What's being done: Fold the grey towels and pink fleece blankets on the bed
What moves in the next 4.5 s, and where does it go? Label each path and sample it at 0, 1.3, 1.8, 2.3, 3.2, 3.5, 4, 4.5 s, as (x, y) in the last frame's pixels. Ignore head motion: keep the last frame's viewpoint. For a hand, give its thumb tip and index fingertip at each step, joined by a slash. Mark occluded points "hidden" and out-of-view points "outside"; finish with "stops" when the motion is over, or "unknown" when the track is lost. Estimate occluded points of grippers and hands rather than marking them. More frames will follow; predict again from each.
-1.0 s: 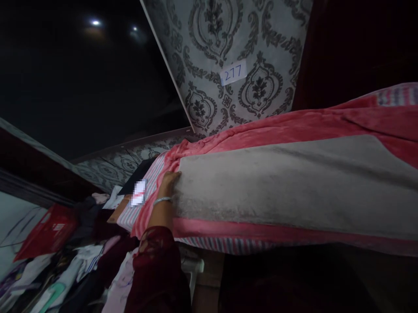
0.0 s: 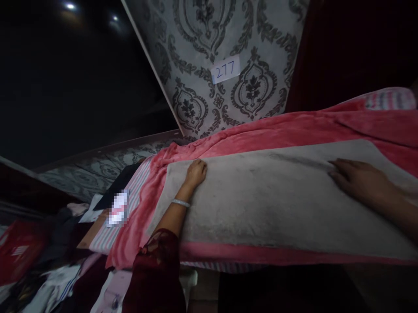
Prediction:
grey towel: (268, 198) (246, 195) (238, 186) (248, 179) (245, 186) (252, 186) (264, 191) (265, 190)
left hand: (202, 168)/(204, 166) (204, 162)/(203, 161) (204, 160)/(200, 158) unknown
right hand: (329, 170)/(328, 162) (341, 136)/(335, 138) (391, 177)/(373, 165) outside outside outside outside unknown

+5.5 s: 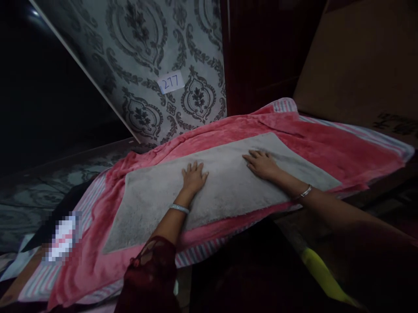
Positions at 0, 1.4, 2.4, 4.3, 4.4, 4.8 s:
grey towel: (219, 183) (204, 187) (217, 186) (212, 189) (212, 189) (211, 182)
left hand: (210, 176)/(207, 165) (214, 152)/(210, 148) (198, 154)/(196, 156) (122, 206)/(123, 204) (121, 206)/(121, 204) (153, 196)/(152, 187)
right hand: (244, 168)/(239, 160) (267, 137)/(271, 134) (240, 162)/(236, 153) (244, 166)/(239, 155) unknown

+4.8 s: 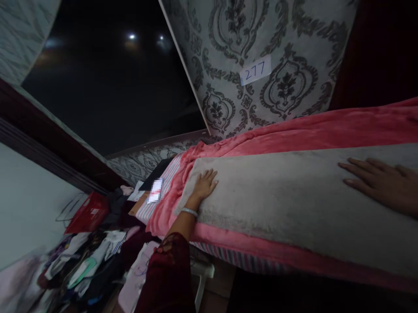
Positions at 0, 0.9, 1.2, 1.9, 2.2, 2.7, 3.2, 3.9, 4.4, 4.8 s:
grey towel: (291, 196) (291, 196) (291, 196) (291, 196) (291, 196) (291, 196) (291, 196) (291, 195) (307, 200) (335, 205)
left hand: (214, 181)/(214, 172) (210, 160)/(204, 156) (250, 165)/(249, 156) (218, 158)/(219, 153) (258, 160)/(259, 159) (292, 173)/(294, 164) (241, 160)/(241, 154) (192, 179)/(191, 178) (195, 176)/(198, 172) unknown
right hand: (344, 181)/(337, 164) (341, 175)/(335, 161) (308, 166)/(305, 155) (415, 148)/(414, 141) (335, 160)/(325, 158) (314, 173)/(305, 165) (382, 154)/(381, 145) (349, 205)/(333, 184) (336, 204)/(324, 187) (333, 191)/(322, 176)

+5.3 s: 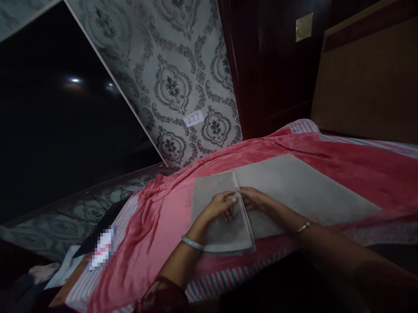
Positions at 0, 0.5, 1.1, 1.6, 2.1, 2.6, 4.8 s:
grey towel: (265, 202) (258, 197) (253, 199) (254, 198) (257, 198) (254, 194) (233, 204)
left hand: (235, 200)/(234, 194) (199, 199)/(195, 195) (203, 203)/(198, 195) (205, 205)/(202, 195) (207, 208)/(203, 194) (200, 190)/(197, 185) (208, 186)/(214, 187)
right hand: (234, 190)/(231, 194) (240, 186)/(237, 178) (243, 189)/(240, 178) (244, 192)/(239, 181) (253, 204)/(246, 190) (219, 182)/(218, 174) (212, 200)/(208, 192)

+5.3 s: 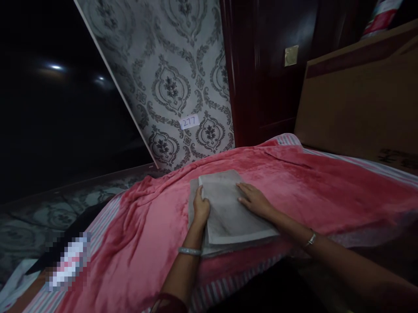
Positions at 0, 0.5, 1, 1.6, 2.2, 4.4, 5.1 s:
grey towel: (227, 210) (226, 210) (226, 210) (226, 210) (226, 211) (218, 216) (217, 211)
left hand: (206, 201)/(202, 185) (212, 188)/(209, 177) (219, 188)/(210, 183) (208, 197)/(200, 187) (195, 205)/(190, 195) (192, 226)/(194, 221) (190, 195)/(188, 190)
right hand: (239, 199)/(234, 187) (225, 181)/(224, 173) (221, 187)/(220, 179) (223, 210)/(220, 199) (222, 221)/(218, 208) (242, 204)/(234, 196) (241, 195)/(231, 182)

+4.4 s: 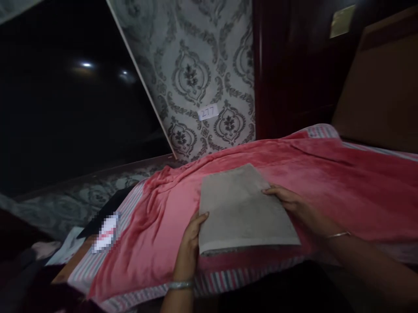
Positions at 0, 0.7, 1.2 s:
left hand: (210, 214)/(212, 209) (208, 184)/(206, 180) (209, 192)/(210, 190)
right hand: (264, 197)/(254, 188) (263, 188)/(251, 175) (275, 197)/(263, 194)

